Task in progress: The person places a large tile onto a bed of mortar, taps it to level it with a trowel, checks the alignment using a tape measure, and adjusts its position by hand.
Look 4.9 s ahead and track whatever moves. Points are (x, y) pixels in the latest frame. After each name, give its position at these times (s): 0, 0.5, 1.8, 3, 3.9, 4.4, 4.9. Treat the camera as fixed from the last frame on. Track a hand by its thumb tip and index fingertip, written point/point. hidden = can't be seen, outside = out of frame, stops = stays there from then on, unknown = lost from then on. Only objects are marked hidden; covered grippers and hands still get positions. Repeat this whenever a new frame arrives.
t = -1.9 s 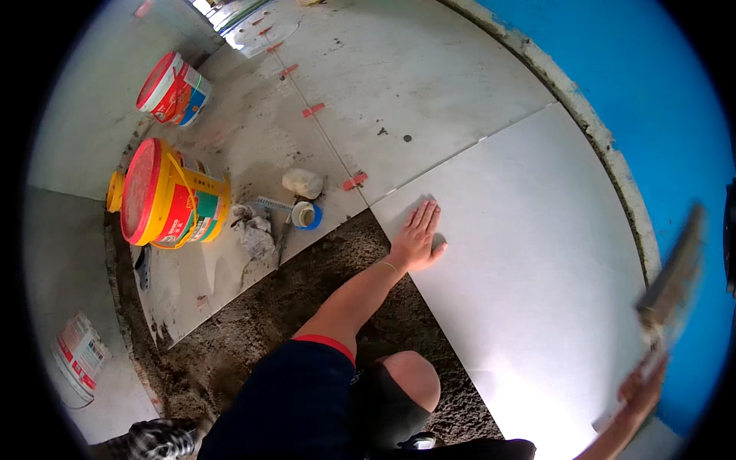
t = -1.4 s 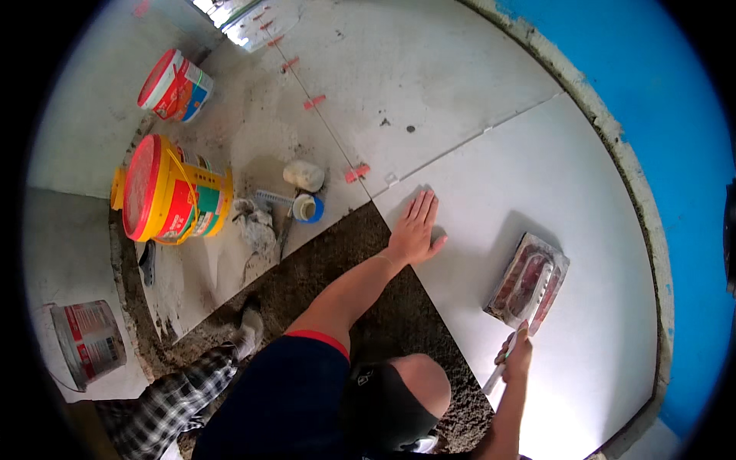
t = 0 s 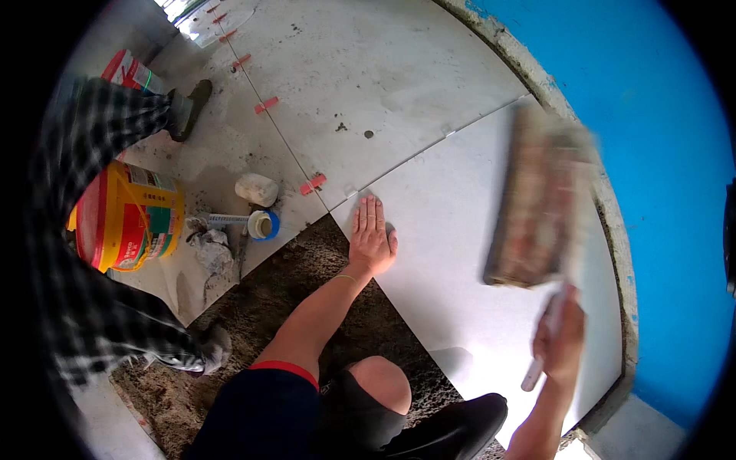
rectangular rubber tapping trowel with white handle: (538, 201) (465, 206) (644, 180) (533, 188) (654, 270) (654, 331) (635, 333)
left hand: (392, 233)/(375, 202) (392, 229)/(376, 198) (417, 207)/(397, 176) (417, 211)/(396, 179) (406, 198)/(389, 168) (402, 187)/(382, 161) (508, 249)/(508, 215)
right hand: (568, 297)/(542, 316) (475, 242)/(471, 269) (617, 231)/(600, 237) (554, 214)/(540, 235) (639, 314)/(611, 318) (630, 371)/(612, 377) (624, 377)/(605, 383)

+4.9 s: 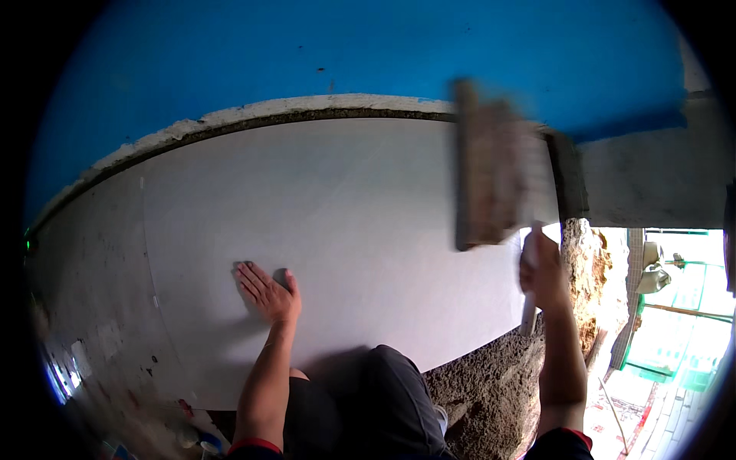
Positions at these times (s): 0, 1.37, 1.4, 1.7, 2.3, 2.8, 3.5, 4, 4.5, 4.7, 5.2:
rectangular rubber tapping trowel with white handle: (495, 169) (478, 274) (485, 270) (600, 291) (589, 288) (629, 226) (542, 183) (491, 211) (501, 198) (393, 202) (270, 271)
left hand: (285, 272)/(247, 262) (294, 253)/(265, 234) (294, 253)/(265, 234) (282, 252)/(257, 235) (259, 254)/(242, 236) (260, 261)/(240, 244) (267, 267)/(245, 251) (277, 266)/(246, 255) (251, 337)/(220, 342) (250, 341)/(218, 345) (246, 360)/(216, 366)
right hand: (535, 235)/(517, 260) (491, 299)/(481, 320) (503, 293)/(492, 314) (570, 332)/(552, 341) (566, 317)/(548, 327) (597, 267)/(584, 277) (543, 201)/(536, 212) (509, 239)/(506, 256) (496, 226)/(494, 236) (451, 206)/(453, 222) (326, 255)/(348, 262)

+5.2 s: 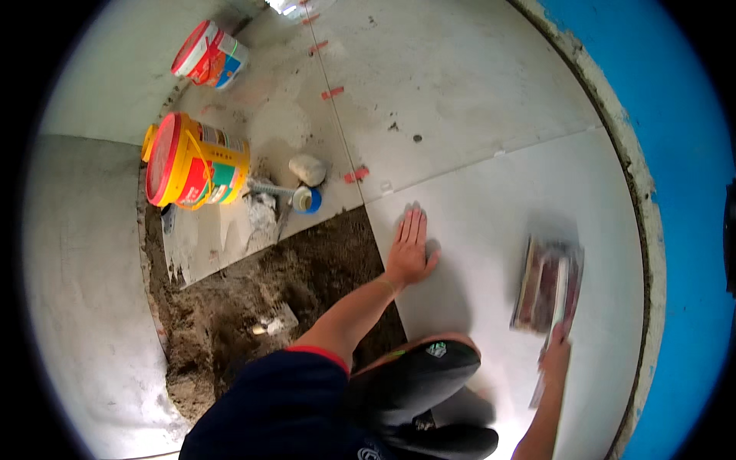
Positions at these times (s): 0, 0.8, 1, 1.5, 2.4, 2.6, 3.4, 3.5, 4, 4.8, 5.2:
rectangular rubber tapping trowel with white handle: (549, 286) (527, 248) (538, 243) (575, 222) (550, 239) (526, 298) (525, 325) stops
measuring ruler on a round blue base: (306, 200) (306, 200) (306, 200) (306, 200) (306, 200) (306, 200) (505, 402) (520, 425) (627, 399) (597, 437) outside
left hand: (437, 255)/(422, 219) (447, 217)/(434, 185) (448, 219)/(436, 186) (445, 223)/(433, 188) (432, 220)/(422, 194) (340, 220)/(326, 212) (486, 409)/(492, 407) (502, 431)/(513, 430) (553, 373)/(570, 348) (564, 372)/(584, 352) (564, 351)/(583, 339)
right hand: (560, 330)/(549, 347) (539, 293)/(528, 319) (562, 292)/(545, 317) (585, 263)/(572, 281) (550, 294)/(535, 314) (521, 354)/(505, 369) (479, 408)/(531, 400) (494, 422)/(539, 420) (610, 379)/(621, 399) (585, 423)/(585, 440) outside

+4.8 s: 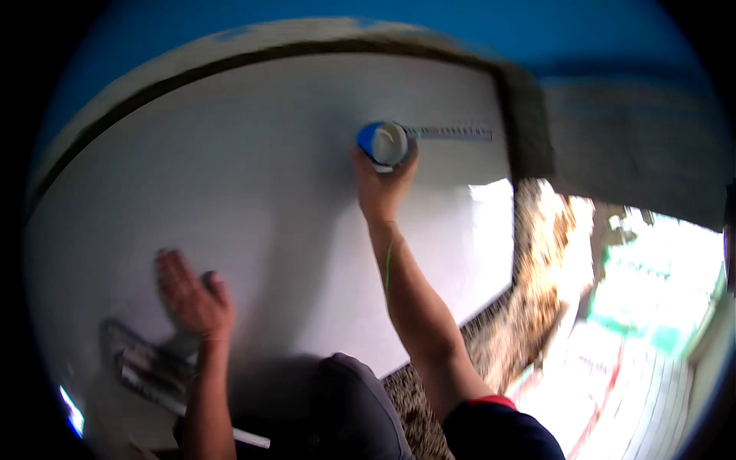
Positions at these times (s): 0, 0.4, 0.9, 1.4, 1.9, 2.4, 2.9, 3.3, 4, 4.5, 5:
rectangular rubber tapping trowel with white handle: (152, 368) (152, 368) (152, 368) (152, 368) (152, 368) (152, 368) (152, 368) (152, 368) (152, 368) (162, 319) (251, 367)
measuring ruler on a round blue base: (384, 144) (500, 276) (498, 276) (498, 275) (511, 197) (478, 94) (439, 175) (393, 270) outside outside outside
left hand: (213, 273)/(174, 251) (190, 271)/(165, 249) (191, 288)/(167, 269) (274, 421)/(260, 413) (265, 324)/(233, 308) (273, 338)/(239, 317) (282, 336)/(248, 319) (294, 309)/(256, 289) (225, 447)/(212, 420) outside/(169, 458) (183, 424)/(165, 423)
right hand: (365, 155)/(414, 142) (491, 274)/(506, 274) (486, 272)/(502, 275) (483, 269)/(499, 272) (489, 192)/(510, 188) (462, 96)/(489, 97) (428, 179)/(442, 171) (384, 261)/(410, 245) (244, 457)/(210, 446) (232, 373)/(243, 366) (306, 397)/(320, 398)

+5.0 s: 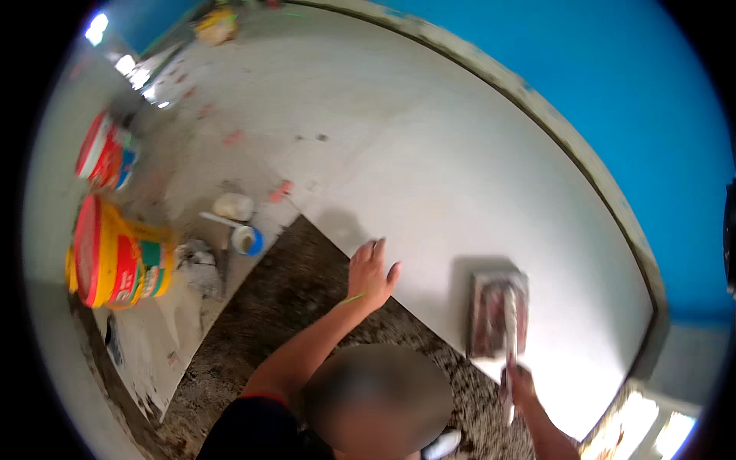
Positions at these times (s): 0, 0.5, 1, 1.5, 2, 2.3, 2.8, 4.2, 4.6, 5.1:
rectangular rubber tapping trowel with white handle: (498, 314) hidden (555, 379) (665, 343) (618, 336) (698, 302) (655, 330) (559, 368) (666, 353) (526, 222)
left hand: (389, 267)/(374, 243) (407, 253)/(397, 226) (432, 238)/(423, 206) (546, 325)/(553, 298) (542, 329)/(549, 302) (542, 331)/(551, 305) (543, 331)/(555, 307) (474, 314)/(492, 286) (384, 262)/(375, 224) (375, 233)/(352, 205)

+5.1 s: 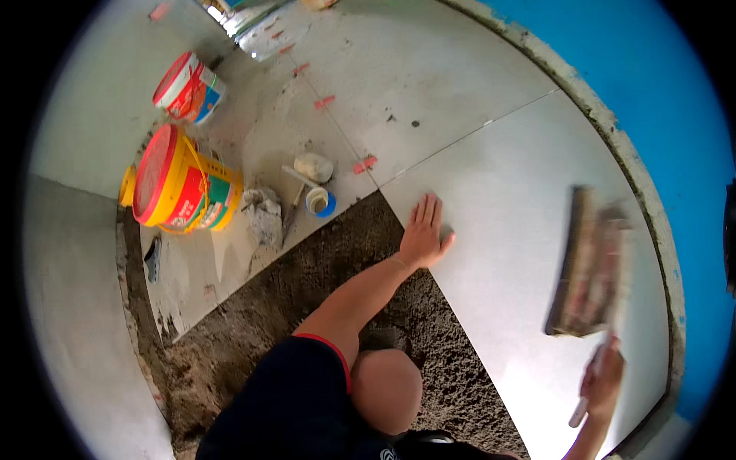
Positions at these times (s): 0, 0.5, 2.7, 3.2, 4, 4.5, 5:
rectangular rubber tapping trowel with white handle: (589, 264) (525, 225) (712, 331) (573, 213) (580, 177) (617, 164) (577, 216)
left hand: (451, 232)/(437, 199) (448, 226)/(431, 197) (458, 192)/(436, 165) (463, 193)/(442, 163) (481, 185)/(458, 155) (479, 188)/(458, 158) unknown
right hand: (613, 348)/(591, 364) (573, 280)/(565, 313) (692, 390)/(675, 390) (576, 246)/(567, 265) (601, 201)/(590, 216) (613, 202)/(604, 219) (596, 249)/(584, 272)

